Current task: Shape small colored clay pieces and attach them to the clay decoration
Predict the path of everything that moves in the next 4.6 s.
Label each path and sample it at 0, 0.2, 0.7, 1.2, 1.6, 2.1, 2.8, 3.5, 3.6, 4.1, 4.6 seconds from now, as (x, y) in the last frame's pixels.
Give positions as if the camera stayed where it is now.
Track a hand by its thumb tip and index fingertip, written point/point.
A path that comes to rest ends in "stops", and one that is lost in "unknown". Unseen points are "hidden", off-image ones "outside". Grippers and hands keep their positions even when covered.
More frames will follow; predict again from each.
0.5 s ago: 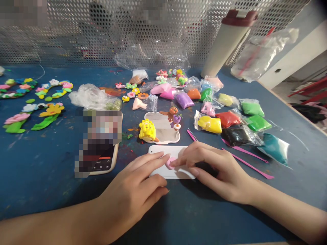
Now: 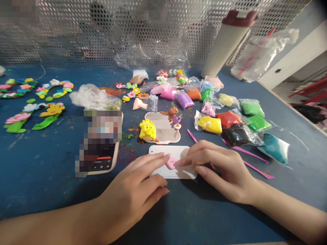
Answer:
left hand: (164, 183)/(166, 188) (164, 183)/(166, 188) (165, 184)/(157, 205) (190, 151)/(187, 164) (188, 154)/(186, 169) (190, 157)/(192, 164) (180, 198)/(170, 228) (181, 207)/(180, 212) (182, 205)/(181, 213) (183, 206)/(181, 214) (182, 208)/(180, 216)
right hand: (197, 168)/(190, 174) (195, 171)/(185, 175) (226, 149)/(210, 156) (202, 145)/(191, 132) (196, 160)/(186, 154) (193, 164)/(181, 160) (194, 138)/(191, 151) (180, 161)/(183, 162) (179, 159)/(181, 162) (186, 158)/(183, 156) (184, 155)/(169, 154)

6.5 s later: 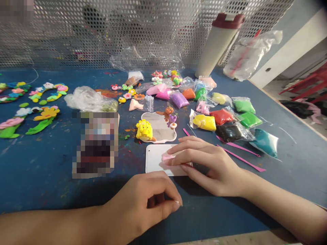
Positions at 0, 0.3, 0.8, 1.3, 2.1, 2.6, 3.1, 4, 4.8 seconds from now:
thin metal wire: hidden hidden hidden hidden hidden hidden (232, 168) (225, 172) (245, 172)
left hand: (179, 203)/(180, 211) (178, 206)/(179, 214) (176, 203)/(180, 212) (176, 198)/(181, 206) (162, 209)/(168, 206) (165, 183)/(167, 185) (161, 185)/(161, 189) (158, 193)/(156, 187) (156, 193)/(154, 190)
right hand: (183, 166)/(169, 168) (185, 162)/(170, 164) (182, 163)/(168, 164) (201, 138)/(193, 134) (190, 153)/(189, 155) (192, 146)/(189, 150) (205, 133)/(207, 140) (210, 148)/(210, 154) (212, 145)/(215, 151)

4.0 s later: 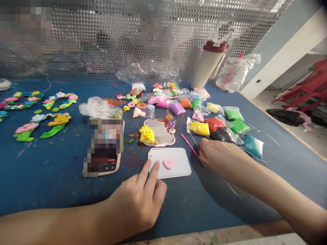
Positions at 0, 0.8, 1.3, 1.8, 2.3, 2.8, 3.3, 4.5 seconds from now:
thin metal wire: (217, 171) (231, 168) hidden hidden hidden (208, 153) (211, 162) (210, 162)
left hand: (160, 188)/(158, 185) (158, 189)/(156, 187) (158, 188)/(157, 186) (160, 187)/(159, 183) (161, 185)/(161, 179) (165, 192)/(162, 189) (162, 190)/(165, 190) (163, 190)/(164, 186)
right hand: (205, 151)/(205, 156) (205, 148)/(208, 153) (218, 135)/(222, 129) (187, 135)/(182, 145) (186, 143)/(178, 144) (185, 147)/(185, 152) (183, 164)/(188, 167) (184, 165)/(189, 168)

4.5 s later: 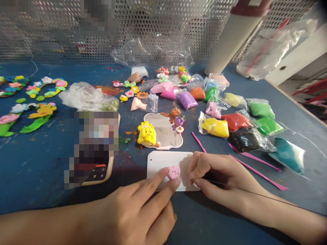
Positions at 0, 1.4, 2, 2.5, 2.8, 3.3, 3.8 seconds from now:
left hand: (165, 214)/(167, 207) (165, 214)/(172, 207) (166, 213)/(168, 209) (167, 216)/(168, 214) (167, 215)/(168, 213) (166, 213)/(169, 210) (165, 214)/(169, 211)
right hand: (196, 181)/(205, 191) (198, 182)/(203, 191) (198, 180)/(203, 190) (191, 182)/(197, 191) stops

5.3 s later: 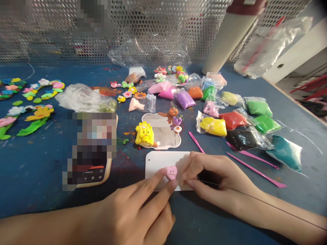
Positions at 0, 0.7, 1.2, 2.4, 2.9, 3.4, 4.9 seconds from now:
thin metal wire: (240, 193) (239, 192) (239, 192) (240, 189) (260, 192) (246, 188) (246, 188)
left hand: (162, 218)/(167, 214) (162, 216)/(167, 213) (160, 213)/(167, 212) (167, 221)/(169, 216) (167, 242)/(185, 223) (155, 229)/(180, 208) (151, 181)/(156, 171)
right hand: (187, 181)/(190, 188) (190, 181)/(190, 189) (193, 182)/(196, 189) (192, 177)/(195, 186) (210, 147)/(204, 149) (218, 134)/(206, 133) (217, 141)/(205, 147)

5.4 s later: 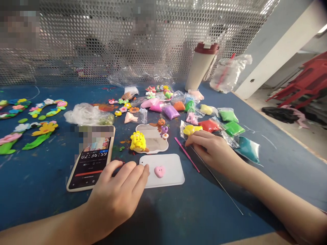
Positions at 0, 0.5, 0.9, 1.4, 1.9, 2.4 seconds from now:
bag of red clay: (209, 125) (209, 125) (209, 127) (208, 126) (208, 124) (199, 159)
left hand: (140, 179)/(149, 170) (148, 174)/(148, 174) (147, 173)/(149, 172) (151, 190)/(147, 194) (151, 192)/(147, 198) (152, 204)/(151, 191)
right hand: (196, 143)/(187, 149) (209, 132)/(206, 127) (206, 132)/(200, 128) (215, 124)/(210, 122) (211, 130)/(208, 122) (211, 177)/(209, 168)

